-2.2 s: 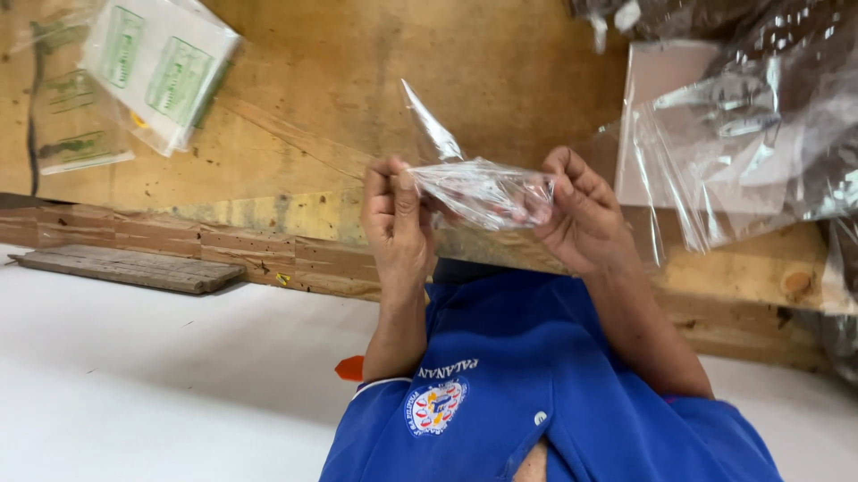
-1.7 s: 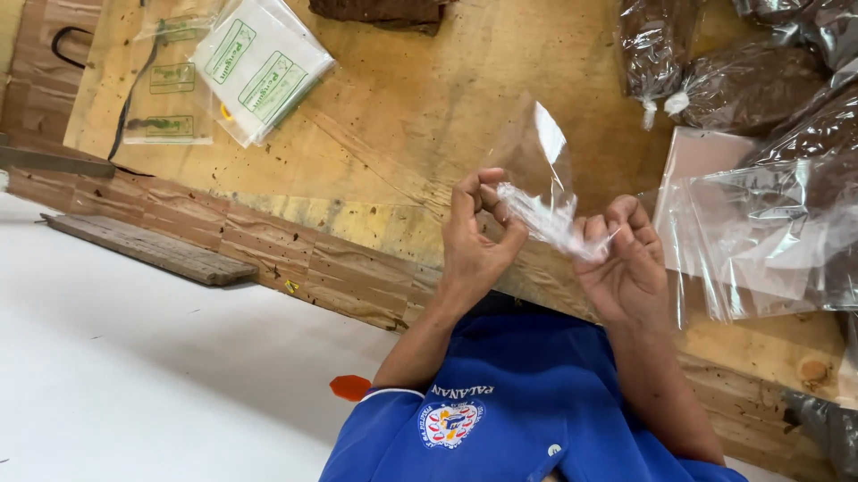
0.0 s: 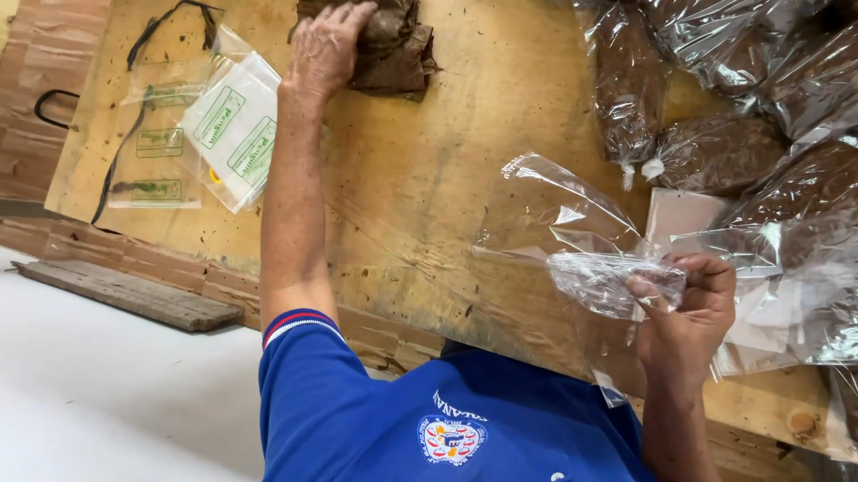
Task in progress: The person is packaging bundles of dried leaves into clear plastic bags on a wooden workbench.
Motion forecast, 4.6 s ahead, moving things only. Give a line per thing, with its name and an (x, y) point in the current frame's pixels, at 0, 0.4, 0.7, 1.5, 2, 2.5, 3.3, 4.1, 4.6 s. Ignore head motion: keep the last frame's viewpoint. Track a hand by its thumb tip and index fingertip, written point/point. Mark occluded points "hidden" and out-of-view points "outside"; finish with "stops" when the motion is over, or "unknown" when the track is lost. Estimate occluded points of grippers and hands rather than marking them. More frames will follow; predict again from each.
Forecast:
clear plastic bag: (583, 254) (563, 265) (532, 243) (538, 221) (492, 184) (489, 189) (506, 206) (530, 218) (577, 176)
bundle of dried brown leaves: (342, 40) (302, 70) (411, 216) (511, 230) (485, 240) (476, 250) (505, 258) (528, 237) (535, 224)
left hand: (341, 33)/(366, 2) (286, 54)/(284, 62) (380, 228)/(386, 182) (488, 283)/(484, 255) (471, 248)/(462, 207) (457, 245)/(451, 223) (451, 233)/(441, 222) (521, 337)/(509, 334) (500, 229)/(475, 230)
right hand: (630, 284)/(688, 269) (622, 256)/(630, 254) (575, 220)/(582, 220) (498, 277)/(496, 258) (522, 288)/(528, 264) (518, 238)/(526, 228) (530, 273)/(561, 263) (556, 260)/(588, 270) (522, 213)/(535, 205)

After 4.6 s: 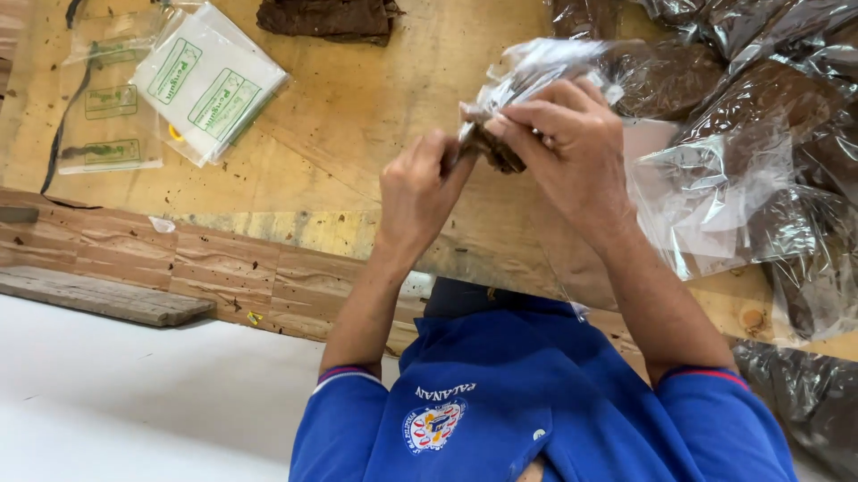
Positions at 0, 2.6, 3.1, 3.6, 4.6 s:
clear plastic bag: (543, 83) hidden hidden (520, 106) (531, 104)
bundle of dried brown leaves: (507, 137) hidden hidden (484, 136) (507, 122)

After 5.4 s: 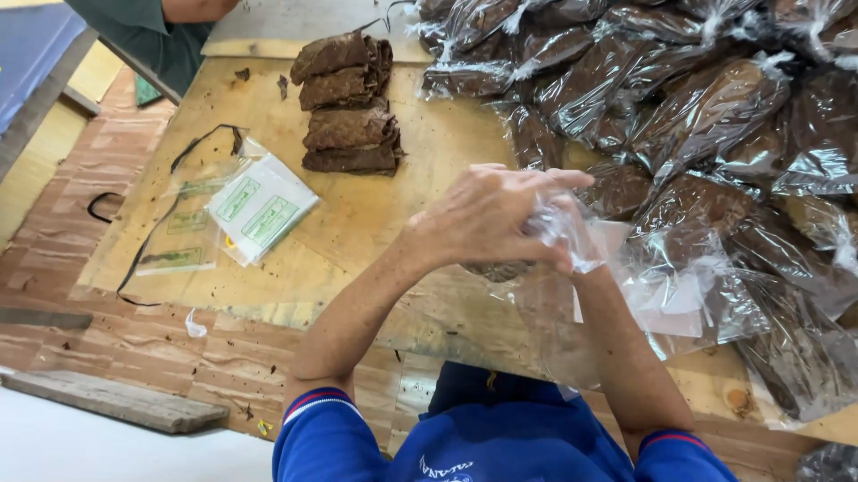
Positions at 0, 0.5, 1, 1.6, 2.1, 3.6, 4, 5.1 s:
clear plastic bag: (530, 241) (476, 294) (511, 279) (510, 294) (516, 238) (510, 206) (499, 200) (471, 237)
bundle of dried brown leaves: (503, 257) (474, 305) (510, 285) (511, 300) (520, 246) (506, 220) (498, 225) (473, 242)
left hand: (560, 252)/(576, 188) (558, 199)/(536, 184) (504, 214)/(494, 206) (505, 235)/(553, 219) (477, 262)/(458, 254) (513, 224)/(509, 209) (493, 209)/(491, 199) (431, 200)/(436, 197)
right hand: (504, 247)/(518, 193) (472, 259)/(464, 263) (480, 288)/(478, 270) (507, 273)/(513, 271) (521, 232)/(525, 223) (522, 203)/(515, 192) (505, 201)/(505, 198) (480, 265)/(476, 195)

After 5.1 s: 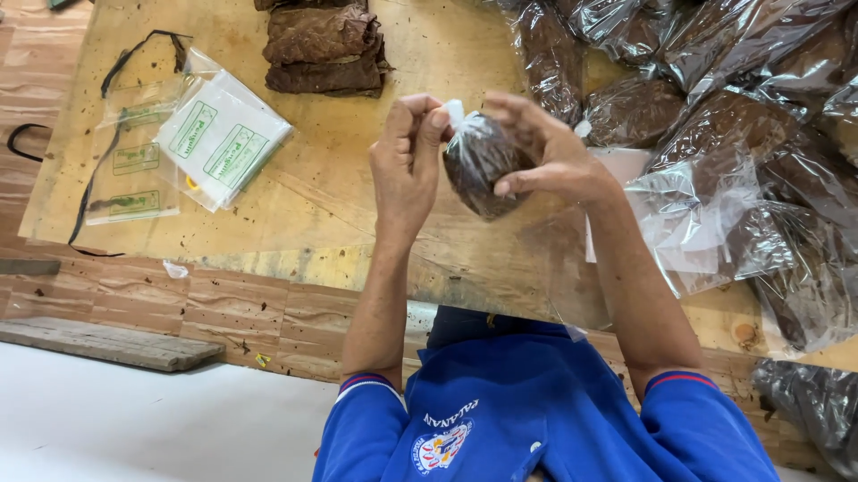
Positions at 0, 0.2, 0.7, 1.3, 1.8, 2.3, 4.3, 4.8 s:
clear plastic bag: (483, 161) (477, 181) (520, 56) hidden hidden hidden hidden hidden
bundle of dried brown leaves: (485, 166) (481, 185) (525, 73) hidden hidden hidden hidden hidden
clear plastic bag: (690, 214) (690, 214) (690, 214) (690, 214) (714, 174) (728, 172) (587, 131) (707, 65)
clear plastic bag: (570, 281) (570, 281) (570, 281) (570, 281) (570, 281) (658, 195) (549, 148) (615, 164)
left hand: (437, 114)/(441, 110) (401, 110)/(409, 107) (352, 182)/(348, 171) (423, 234)/(424, 230) (498, 258)/(500, 250) (571, 277)/(578, 256) (455, 188)/(440, 200) (495, 198)/(486, 193)
right hand: (493, 193)/(487, 108) (480, 216)/(479, 187) (526, 70)/(542, 65) (728, 224)/(739, 201) (693, 239)/(741, 206) (759, 184)/(771, 197) (606, 144)/(611, 146) unknown

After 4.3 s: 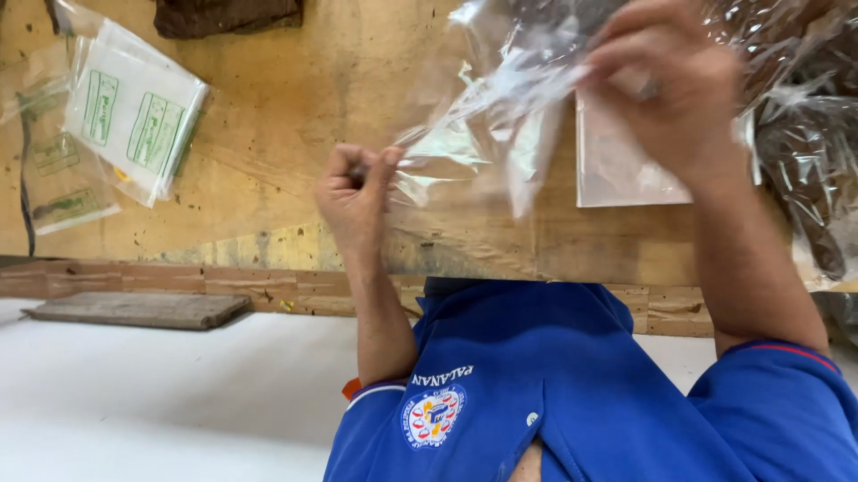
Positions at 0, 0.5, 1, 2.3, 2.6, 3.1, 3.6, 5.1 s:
clear plastic bag: (536, 74) outside outside (410, 180) (419, 196) (440, 195) (433, 169) (413, 138)
clear plastic bag: (442, 161) (516, 147) (558, 161) stops
left hand: (395, 151)/(381, 170) (455, 148)/(445, 142) (531, 179)/(510, 118) (380, 177)/(374, 175) (393, 187)/(383, 191) (392, 143)/(391, 149) (368, 114)/(365, 119) (358, 96)/(356, 97)

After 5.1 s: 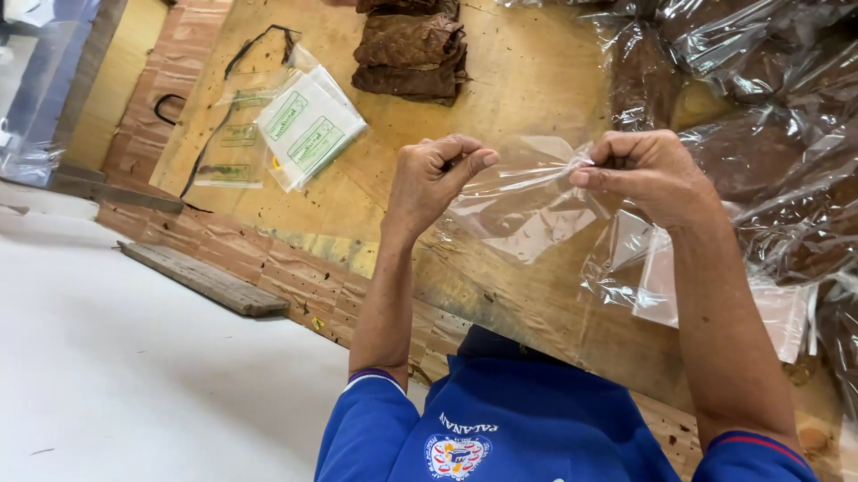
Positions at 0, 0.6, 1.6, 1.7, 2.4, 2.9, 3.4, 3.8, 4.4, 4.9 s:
clear plastic bag: (526, 198) (503, 189) (492, 179) (489, 183) (502, 203) (525, 228) (687, 296) (681, 279) (711, 282) (707, 282)
left hand: (496, 158)/(492, 159) (476, 149)/(469, 135) (490, 205)/(488, 208) (471, 203)/(473, 209) (485, 223)/(491, 214) (456, 223)/(461, 226) (488, 276)/(486, 260) (494, 277)/(498, 265) (414, 107)/(419, 70) (420, 60)/(428, 11)
right hand: (576, 185)/(581, 177) (555, 194)/(573, 179) (545, 193)/(544, 192) (551, 178)/(546, 182) (541, 189)/(539, 173) (579, 209)/(581, 236) (698, 384)/(717, 382) (707, 363)/(715, 376) (727, 367)/(736, 366) (719, 359)/(731, 367)

